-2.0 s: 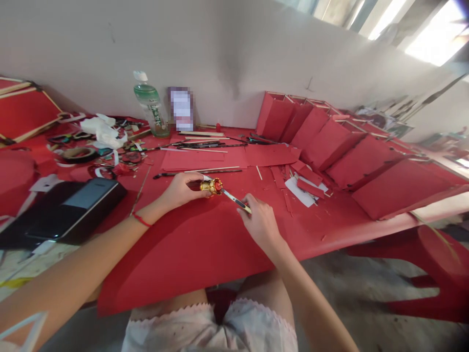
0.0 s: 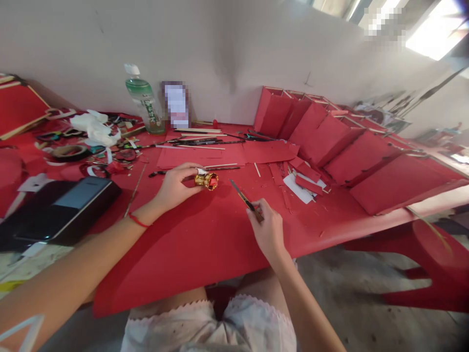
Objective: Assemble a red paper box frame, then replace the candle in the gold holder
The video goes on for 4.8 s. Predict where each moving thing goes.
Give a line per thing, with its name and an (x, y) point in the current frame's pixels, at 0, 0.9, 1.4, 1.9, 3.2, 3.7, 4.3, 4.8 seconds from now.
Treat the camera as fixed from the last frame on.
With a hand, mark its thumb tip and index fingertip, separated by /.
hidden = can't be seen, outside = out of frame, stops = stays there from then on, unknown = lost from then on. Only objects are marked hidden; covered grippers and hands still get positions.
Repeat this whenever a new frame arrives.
gold candle holder: (206, 181) (199, 172) (194, 169) stops
yellow and black utility knife: (247, 201) (239, 199) (246, 201) (233, 205) (234, 200) (248, 202) (254, 197) (255, 201)
red candle stub: (213, 182) (211, 190) (211, 190) (211, 190) (211, 190) (223, 186) (229, 185) (229, 185)
left hand: (209, 184)/(206, 176) (199, 175)/(198, 167) (199, 174)/(193, 162) stops
right hand: (249, 210)/(249, 208) (246, 209)/(244, 208) (253, 207)/(252, 206) (245, 211)/(236, 204) (243, 207)/(235, 200) (250, 204)/(243, 198) (261, 205)/(255, 197) (262, 208)/(255, 200)

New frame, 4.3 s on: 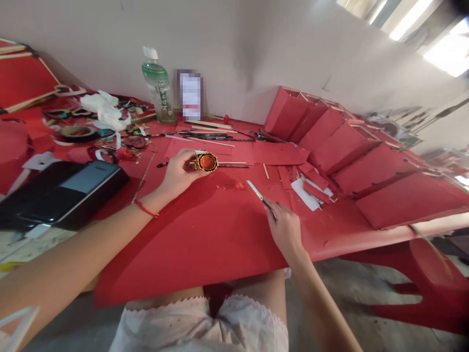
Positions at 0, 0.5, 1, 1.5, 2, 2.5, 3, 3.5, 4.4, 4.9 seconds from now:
gold candle holder: (206, 162) (206, 162) (206, 162) (216, 180) (220, 189) (219, 190) (219, 191) (219, 189) stops
yellow and black utility knife: (262, 198) (262, 202) (273, 199) (269, 204) (253, 201) (244, 194) (243, 195) (240, 198) (241, 189) (243, 187)
left hand: (211, 171)/(204, 159) (213, 172)/(203, 159) (212, 172)/(203, 159) (218, 185)/(216, 170) (221, 199)/(223, 185) (220, 198)/(221, 187) (221, 197)/(220, 187) (222, 192)/(222, 185) (218, 187)/(220, 182) (217, 186)/(223, 182)
right hand: (269, 208)/(262, 198) (269, 210)/(262, 202) (283, 204)/(273, 200) (274, 208)/(264, 201) (268, 209)/(258, 199) (259, 202)/(249, 195) (254, 198)/(243, 193) (249, 202)/(240, 197) (257, 195)/(244, 185) (253, 189)/(243, 186)

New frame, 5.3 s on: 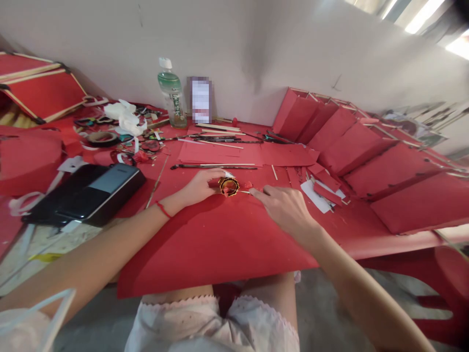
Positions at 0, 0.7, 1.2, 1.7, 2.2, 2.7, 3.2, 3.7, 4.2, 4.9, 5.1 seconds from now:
gold candle holder: (229, 186) (229, 186) (231, 188) (231, 185) (232, 186) (231, 188) (230, 182) (227, 178) (221, 173) (223, 178) (224, 178)
yellow and black utility knife: (249, 193) (250, 187) (253, 199) (258, 190) (256, 194) (252, 202) (248, 201) (249, 194) (262, 184) (246, 185) (245, 190)
left hand: (228, 188)/(232, 182) (226, 185)/(232, 181) (229, 186)/(234, 183) (232, 187)/(235, 181) (232, 187)/(236, 180) (229, 186)/(234, 184) (225, 181)/(229, 177) (225, 180)/(225, 173) (216, 175)/(219, 168) (224, 182)/(224, 174) (224, 181)/(225, 174)
right hand: (266, 197)/(252, 190) (272, 197)/(257, 186) (263, 204)/(257, 200) (271, 198)/(253, 184) (268, 199)/(257, 191) (260, 208)/(251, 200) (254, 205)/(244, 198) (256, 201)/(249, 190) (280, 196)/(266, 182) (259, 191)/(246, 181) (259, 196)/(246, 187)

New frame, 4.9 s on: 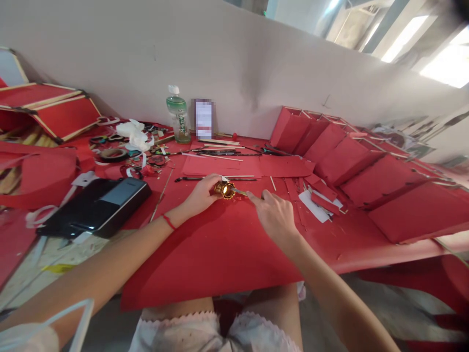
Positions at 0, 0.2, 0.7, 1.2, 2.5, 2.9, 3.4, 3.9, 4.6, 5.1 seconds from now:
gold candle holder: (224, 190) (225, 189) (226, 190) (226, 190) (226, 193) (228, 192) (225, 192) (224, 191) (211, 176) (210, 176)
yellow and black utility knife: (246, 196) (245, 201) (244, 199) (242, 196) (244, 207) (249, 201) (247, 204) (248, 202) (241, 201) (263, 205)
left hand: (225, 193)/(226, 185) (226, 192)/(226, 186) (227, 194)/(225, 186) (228, 194)/(225, 186) (222, 192)/(225, 190) (220, 190)/(229, 194) (217, 190)/(226, 189) (220, 190)/(224, 188) (215, 183)/(205, 173) (216, 183)/(207, 173)
right hand: (259, 201)/(246, 192) (259, 206)/(246, 198) (257, 204)/(247, 198) (254, 202)/(246, 196) (254, 206)/(246, 203) (253, 206)/(246, 201) (258, 216)/(246, 203) (260, 216)/(250, 201) (254, 221)/(245, 206) (270, 217)/(263, 203)

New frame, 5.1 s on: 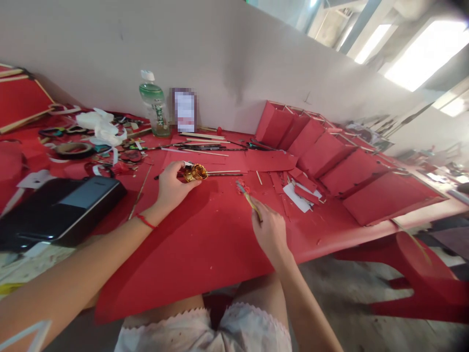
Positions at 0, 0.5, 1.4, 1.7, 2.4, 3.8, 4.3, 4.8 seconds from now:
gold candle holder: (193, 173) (200, 174) (200, 175) (202, 175) (201, 176) (202, 176) (205, 180) (206, 181)
yellow and black utility knife: (250, 200) (259, 204) (259, 202) (265, 200) (259, 200) (261, 203) (257, 204) (270, 202)
left hand: (200, 180)/(190, 169) (204, 182)/(194, 170) (204, 183)/(195, 171) (205, 183)/(195, 171) (205, 183)/(195, 171) (206, 183)/(197, 172) (209, 186)/(200, 174) (209, 187)/(202, 175)
right hand: (256, 211)/(250, 198) (264, 212)/(257, 204) (265, 208)/(258, 201) (265, 207)/(263, 195) (264, 209)/(261, 199) (266, 208)/(262, 201) (268, 216)/(258, 201) (270, 205)/(266, 195)

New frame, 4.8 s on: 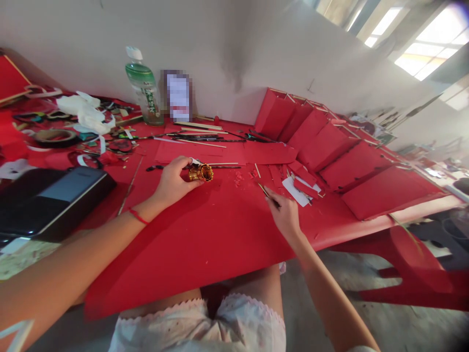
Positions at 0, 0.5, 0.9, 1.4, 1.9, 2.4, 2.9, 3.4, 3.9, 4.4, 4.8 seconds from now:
yellow and black utility knife: (267, 196) (263, 198) (265, 200) (261, 190) (255, 195) (255, 194) (262, 189) (266, 194) (259, 189) stops
right hand: (268, 199)/(263, 188) (265, 202)/(261, 197) (267, 199)/(260, 204) (266, 196)/(261, 191) (260, 201)/(254, 191) (265, 200)/(252, 187) (264, 191)/(257, 188) (268, 197)/(263, 192) (268, 201)/(263, 190) (269, 197)/(261, 190) (269, 192)/(258, 188)

